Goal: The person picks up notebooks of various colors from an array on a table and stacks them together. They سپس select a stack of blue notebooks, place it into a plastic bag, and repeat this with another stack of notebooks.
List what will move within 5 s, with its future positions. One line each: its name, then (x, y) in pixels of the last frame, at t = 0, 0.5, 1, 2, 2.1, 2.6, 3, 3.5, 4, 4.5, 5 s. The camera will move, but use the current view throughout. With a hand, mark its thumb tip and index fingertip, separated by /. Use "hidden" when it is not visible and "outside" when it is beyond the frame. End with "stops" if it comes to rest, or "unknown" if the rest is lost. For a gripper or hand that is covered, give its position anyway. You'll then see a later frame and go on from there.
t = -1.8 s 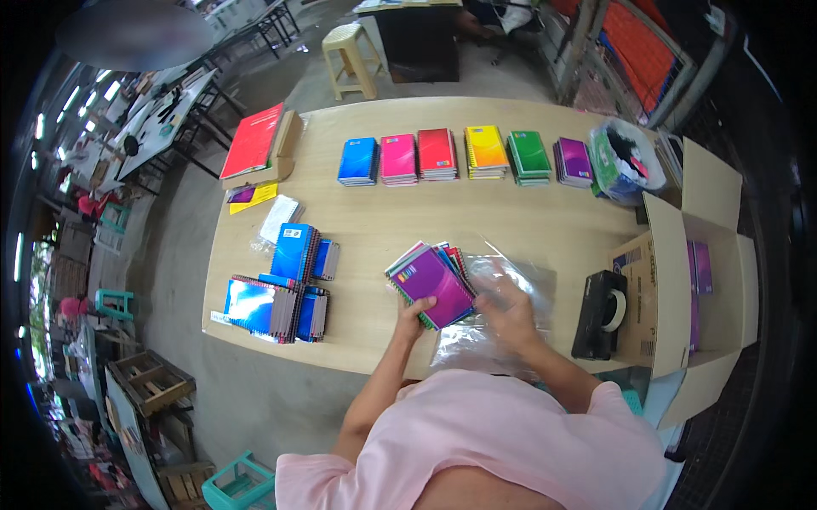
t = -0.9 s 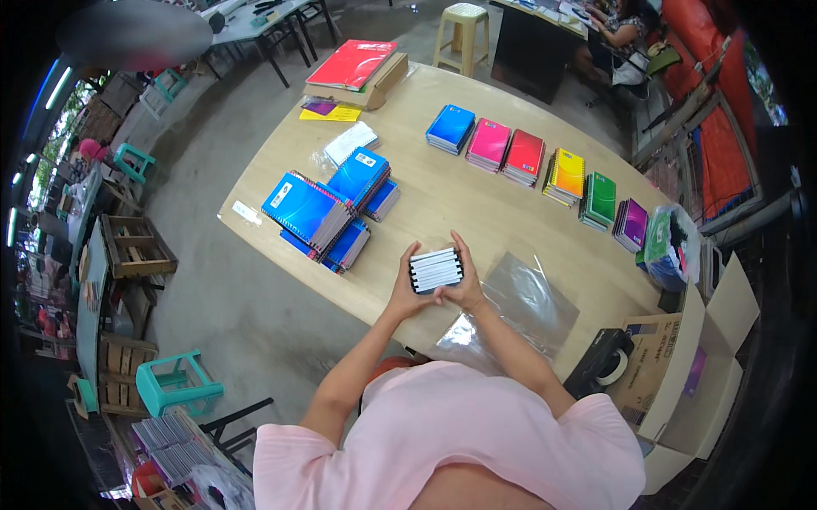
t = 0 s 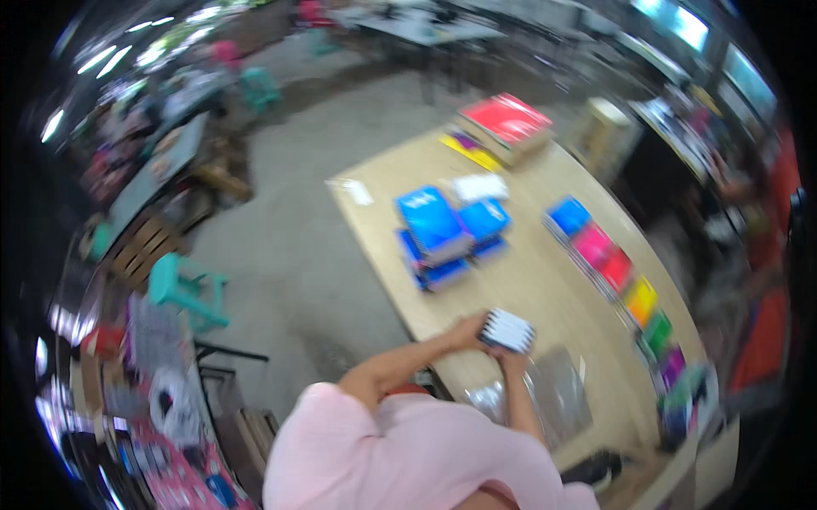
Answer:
stack of assorted spiral notebooks: (507, 333) (512, 328) (508, 324) (518, 292) (518, 288) (484, 208) stops
left hand: (498, 351)/(500, 316) (496, 352)/(500, 304) (491, 348)/(495, 303) (514, 324)/(499, 295) (515, 320)/(500, 292) (493, 338)/(487, 311) (494, 339)/(489, 312) (513, 329)/(518, 313) (560, 234)/(570, 229) (588, 217)/(592, 210) (563, 271)/(573, 278)
right hand: (489, 347)/(511, 326) (499, 348)/(518, 323) (491, 342)/(509, 321) (515, 297)/(531, 288) (517, 289)/(531, 283) (482, 199)/(503, 207) (470, 202)/(500, 202) (541, 294)/(545, 301) (551, 331)/(551, 335) (605, 279)/(614, 265) (615, 281)/(622, 263)

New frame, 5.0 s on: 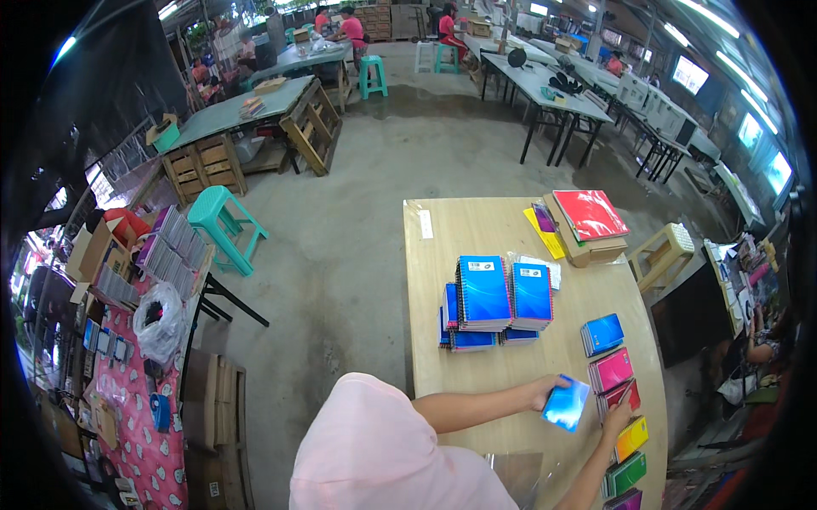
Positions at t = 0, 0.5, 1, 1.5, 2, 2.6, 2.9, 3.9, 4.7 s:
stack of assorted spiral notebooks: (566, 403) (537, 414) (519, 426) (520, 410) (540, 415) (534, 415) (549, 405) (530, 438) (556, 430)
red spiral notebook: (620, 399) (658, 404) (519, 425) (520, 409) (542, 421) (539, 415) (553, 405) hidden hidden
pink spiral notebook: (613, 370) (613, 370) (613, 370) (613, 370) (613, 370) (613, 370) (619, 375) (527, 433) hidden
yellow spiral notebook: (631, 439) (631, 439) (631, 439) (631, 439) (631, 439) (631, 439) (631, 439) (631, 439) (556, 425)
left hand: (575, 381)/(580, 390) (543, 404)/(547, 413) (526, 414)/(530, 424) (523, 400)/(528, 408) (547, 406)/(552, 401) (539, 405)/(545, 406) (553, 399)/(559, 394) (542, 420)/(545, 434) (559, 418)/(562, 426)
right hand: (616, 406)/(630, 392) (646, 425)/(648, 413) (541, 430)/(543, 418) (552, 432)/(557, 430) (555, 419)/(557, 416) (582, 427)/(589, 427) (603, 384)/(613, 375) (554, 425)/(553, 421) (553, 458)/(568, 448)

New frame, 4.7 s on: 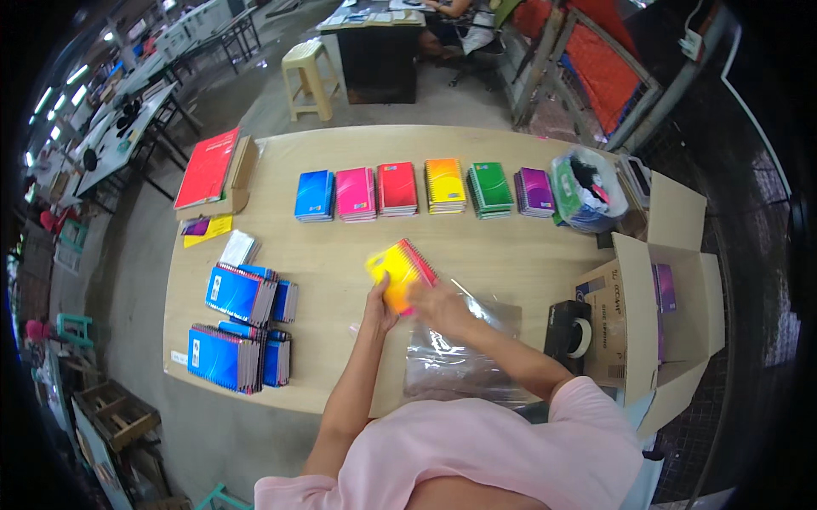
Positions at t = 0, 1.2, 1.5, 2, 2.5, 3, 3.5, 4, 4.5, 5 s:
stack of assorted spiral notebooks: (401, 275) (429, 312) (419, 313) (396, 300) (388, 292) (414, 313) (381, 290) (419, 324) (394, 320) (401, 311)
yellow spiral notebook: (394, 274) (426, 321) hidden hidden hidden hidden hidden hidden hidden hidden
green spiral notebook: (490, 185) (446, 285) (413, 316) (393, 303) (385, 296) hidden hidden hidden hidden hidden
green spiral notebook: hidden (492, 214) (494, 225) (493, 186) (494, 188) (494, 188) (494, 188) (494, 188) (494, 188) (487, 186)
yellow spiral notebook: (444, 181) (444, 181) (444, 181) (444, 181) (443, 183) (407, 313) (376, 289) hidden hidden hidden
red spiral notebook: (397, 185) (397, 185) (397, 185) (397, 185) (397, 185) (397, 185) (414, 177) (415, 324) (390, 321) (398, 312)
left hand: (385, 272)/(399, 266) (416, 299)/(430, 290) (405, 309)/(419, 307) (388, 297)/(389, 283) (380, 290)/(376, 275) (403, 306)/(415, 298) (375, 288)/(373, 276) (390, 303)/(410, 299) (386, 318)/(395, 311) (396, 311)/(398, 299)
right hand: (429, 290)/(420, 273) (484, 264)/(476, 261) (484, 222)/(491, 213) (505, 197)/(518, 187) (456, 201)/(449, 186) (421, 270)/(406, 269) (427, 180)/(440, 170) (396, 298)/(388, 287) (553, 216)/(555, 215) (479, 211)/(486, 189)

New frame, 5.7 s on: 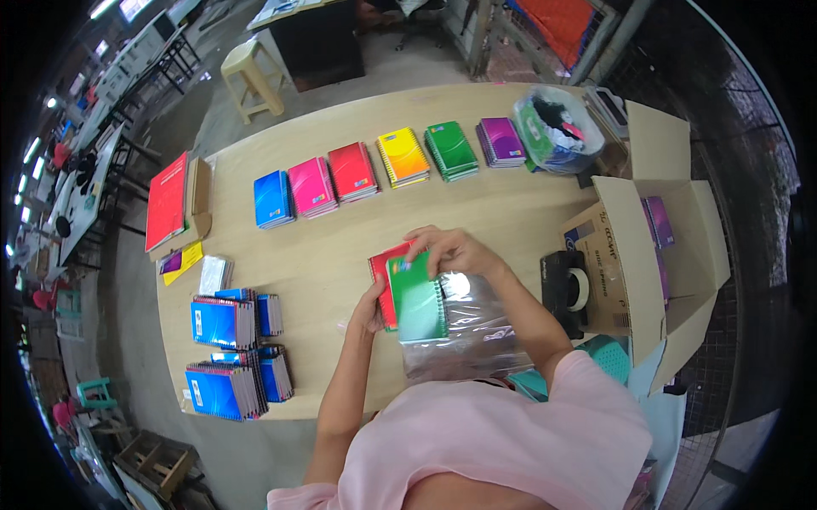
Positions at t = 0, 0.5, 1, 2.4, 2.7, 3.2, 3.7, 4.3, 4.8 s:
stack of assorted spiral notebooks: (408, 291) (412, 302) (397, 289) (353, 283) (356, 286) (356, 298) (353, 297) (286, 290) (190, 313)
purple spiral notebook: (502, 139) (501, 139) (477, 160) hidden hidden hidden hidden hidden hidden
left hand: (382, 275)/(402, 272) (402, 302)/(407, 288) (388, 287)/(389, 274) (372, 310)/(322, 268) (382, 305)/(334, 268) (374, 313)/(332, 292) (370, 322)/(333, 298) (293, 317)/(260, 293) (184, 315)/(186, 312)
right hand: (433, 269)/(425, 270) (514, 152)/(521, 152) (500, 172)/(505, 161) (372, 291)/(358, 250) (363, 304)/(350, 247) (363, 328)/(353, 267) (354, 321)/(360, 279) (286, 266)/(286, 247) (192, 289)/(207, 290)

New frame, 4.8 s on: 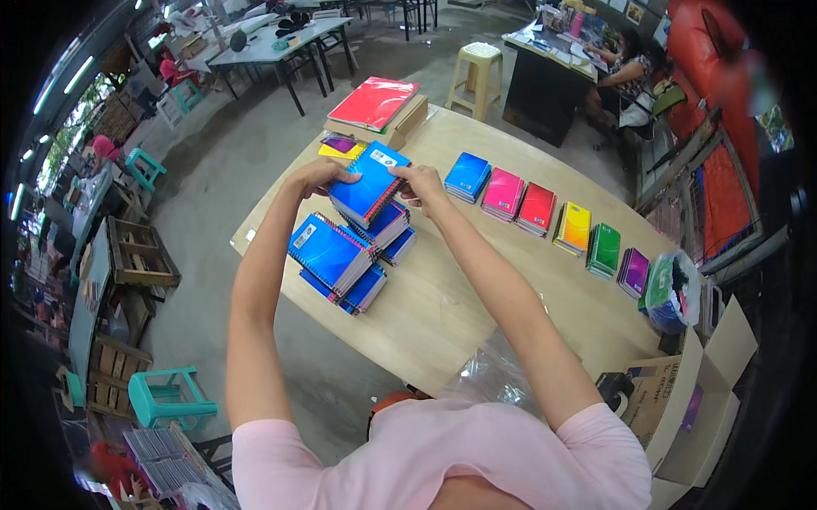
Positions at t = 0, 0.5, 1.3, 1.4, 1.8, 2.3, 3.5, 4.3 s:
stack of assorted spiral notebooks: hidden hidden hidden hidden hidden (476, 171) (464, 239) (478, 241)
pink spiral notebook: (503, 191) (503, 191) (503, 191) (503, 191) (503, 191) (503, 191) (509, 189) (478, 237)
left hand: (360, 178)/(353, 179) (355, 167)/(337, 146) (468, 177)/(455, 169) (468, 177)/(454, 169) (458, 183)/(449, 177) (463, 177)/(443, 165) (456, 225)/(464, 228) (469, 230)/(477, 230)
right hand: (391, 169)/(400, 182) (406, 194)/(421, 193) (510, 309)/(512, 310) (507, 287)/(508, 289) (474, 175)/(483, 177) (482, 177)/(491, 169) (510, 192)/(525, 192) (538, 217)/(550, 215)

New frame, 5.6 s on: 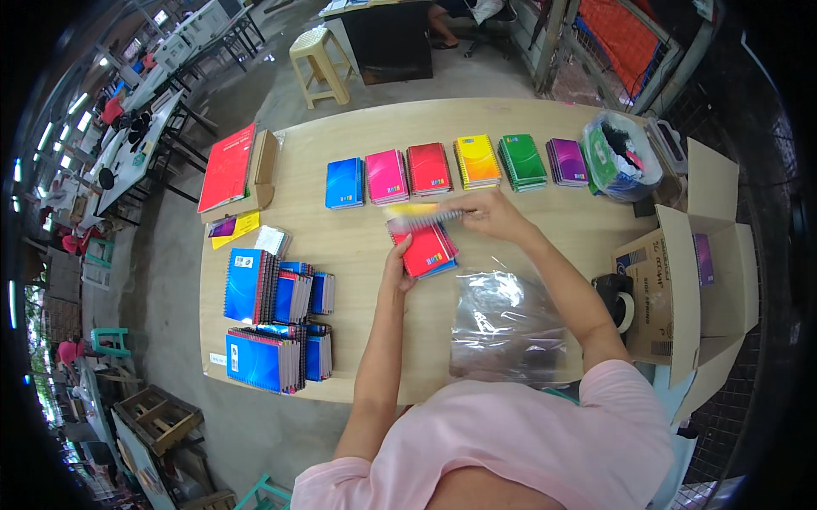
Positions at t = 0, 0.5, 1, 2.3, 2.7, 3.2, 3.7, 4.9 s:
stack of assorted spiral notebooks: (425, 246) (444, 268) (437, 252) (446, 280) (466, 338) (406, 318) (408, 316) (388, 311)
yellow spiral notebook: (421, 217) (446, 268) (439, 252) hidden hidden hidden hidden hidden
purple spiral notebook: (568, 161) (568, 161) (568, 161) (446, 285) hidden hidden hidden hidden
left hand: (405, 235)/(417, 229) (438, 268)/(446, 261) (430, 250)/(435, 242) (442, 289)/(443, 273) (439, 347)/(424, 305) (427, 342)/(379, 301) (428, 331)/(391, 313) (403, 333)/(357, 313)
right hand: (461, 220)/(443, 207) (527, 167)/(535, 161) (524, 176)/(534, 167) (465, 333)/(453, 315) (476, 329)/(448, 319) (418, 340)/(406, 282) (413, 340)/(410, 289) (382, 323)/(381, 286)

